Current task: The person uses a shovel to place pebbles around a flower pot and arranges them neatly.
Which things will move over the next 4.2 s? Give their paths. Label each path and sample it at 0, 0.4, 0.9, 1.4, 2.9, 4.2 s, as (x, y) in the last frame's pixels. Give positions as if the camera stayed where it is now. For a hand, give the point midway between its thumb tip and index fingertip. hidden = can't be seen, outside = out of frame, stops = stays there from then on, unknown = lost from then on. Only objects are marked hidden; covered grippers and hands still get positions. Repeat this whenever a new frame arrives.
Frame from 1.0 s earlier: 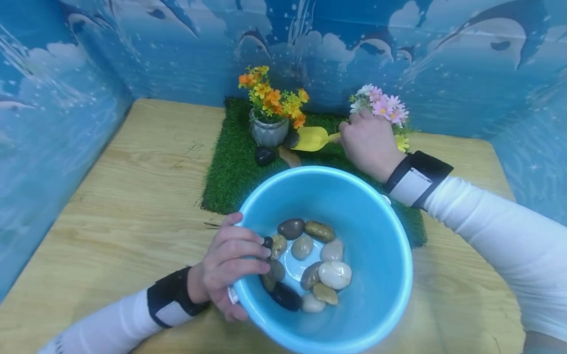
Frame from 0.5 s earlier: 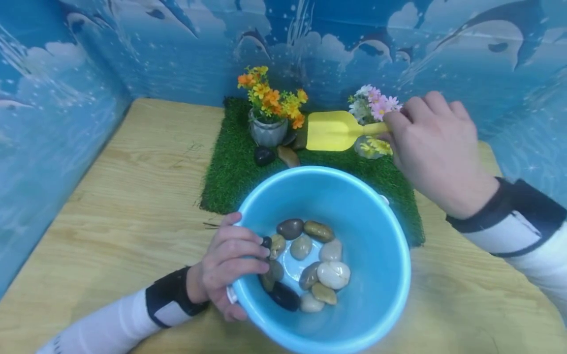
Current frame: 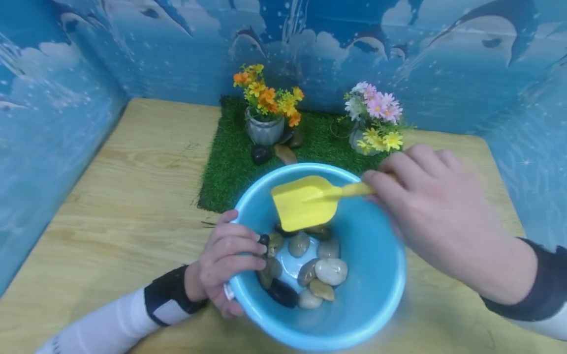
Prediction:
yellow toy shovel: (310, 192) (291, 246) (296, 268) (317, 265) (264, 143) (321, 215)
long dark brown pebble: (265, 276) (265, 276) (271, 290) (300, 277) hidden (262, 144)

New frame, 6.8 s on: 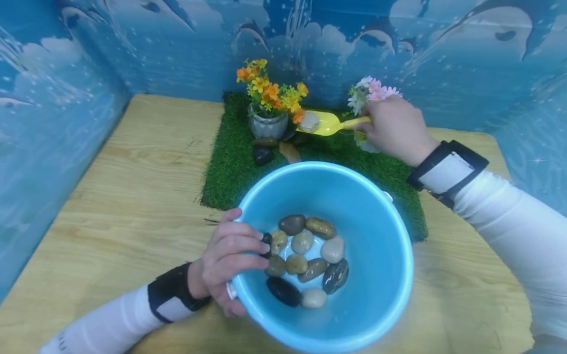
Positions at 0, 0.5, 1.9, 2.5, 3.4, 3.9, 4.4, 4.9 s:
yellow toy shovel: (326, 124) (318, 126) hidden (323, 218) (310, 260) (327, 267) (356, 235) (371, 145)
large white oval pebble: (308, 121) (298, 125) (314, 122) stops
round gray-green pebble: (302, 242) (302, 242) (302, 242) (302, 242) (279, 283) (284, 287) (308, 244) (335, 127)
golden brown oblong pebble: (321, 228) (321, 228) (321, 228) (312, 239) (302, 290) (313, 293) (338, 258) (350, 147)

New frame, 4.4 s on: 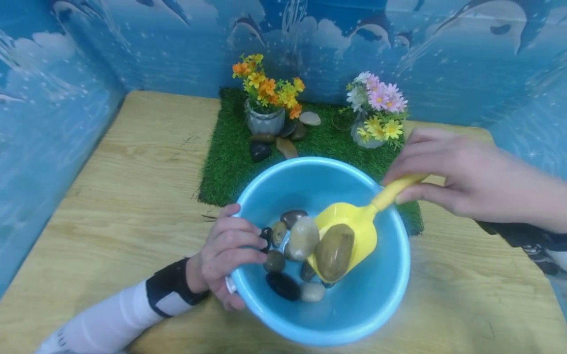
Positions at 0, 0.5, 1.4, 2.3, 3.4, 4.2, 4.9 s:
yellow toy shovel: (353, 230) (368, 140) (336, 148) (344, 144) (349, 128) (317, 214) (300, 233)
round gray-green pebble: (303, 238) (330, 123) (321, 128) (343, 120) stops
golden brown oblong pebble: (334, 252) (346, 142) (323, 142) (334, 133) (343, 133) stops
right hand: (388, 195) (411, 136) (367, 156) (369, 156) (382, 150) (365, 199) (344, 218)

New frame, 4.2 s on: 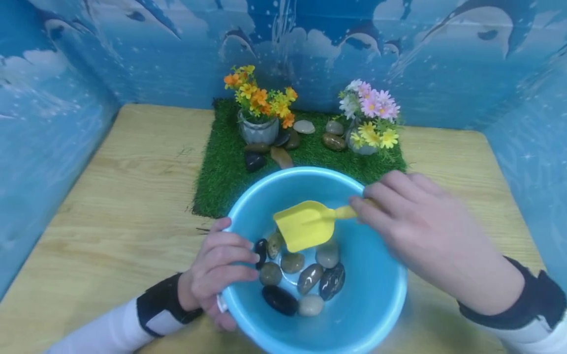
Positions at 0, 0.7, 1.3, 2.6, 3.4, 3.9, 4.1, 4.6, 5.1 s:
yellow toy shovel: (310, 224) (295, 243) (286, 258) (291, 261) (337, 221) (321, 143) (297, 149) (254, 150) (253, 139)
angular black pebble: (260, 252) (260, 252) (262, 278) (270, 288) (323, 241) (298, 150) (277, 153) hidden hidden
speckled yellow-tan pebble: (274, 245) (274, 245) (263, 251) (266, 262) (288, 273) stops
right hand: (358, 207) (338, 227) (324, 242) (324, 230) (395, 183) (368, 143) (336, 147) (285, 154) (285, 155)

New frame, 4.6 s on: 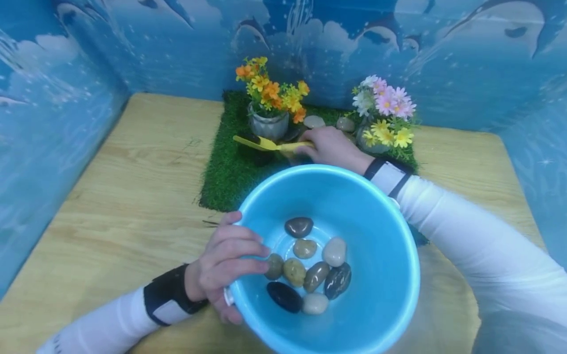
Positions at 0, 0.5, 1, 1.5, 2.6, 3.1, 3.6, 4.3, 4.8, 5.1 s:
yellow toy shovel: (264, 145) (263, 134) (281, 177) (306, 235) (300, 253) (318, 257) (339, 261) (378, 156) (375, 160) (374, 158)
speckled yellow-tan pebble: (294, 272) (294, 272) (294, 272) (294, 272) (279, 270) (292, 271) (308, 272) (363, 147) hidden hidden

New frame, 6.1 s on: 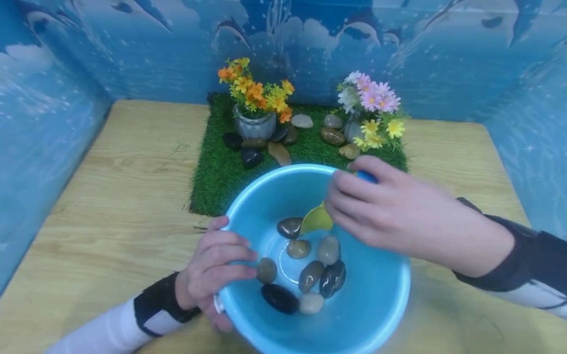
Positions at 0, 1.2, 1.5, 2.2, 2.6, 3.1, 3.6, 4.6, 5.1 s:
yellow toy shovel: (317, 219) (291, 271) (299, 277) (310, 274) (334, 229) (382, 160) (387, 168) (408, 174) hidden
smooth light gray pebble: (328, 250) (289, 304) (294, 299) (301, 302) (315, 236) (362, 156) (373, 161) (369, 161) hidden
right hand: (345, 200) (323, 225) (323, 242) (343, 227) (394, 187) (438, 155) (429, 169) (464, 166) unknown

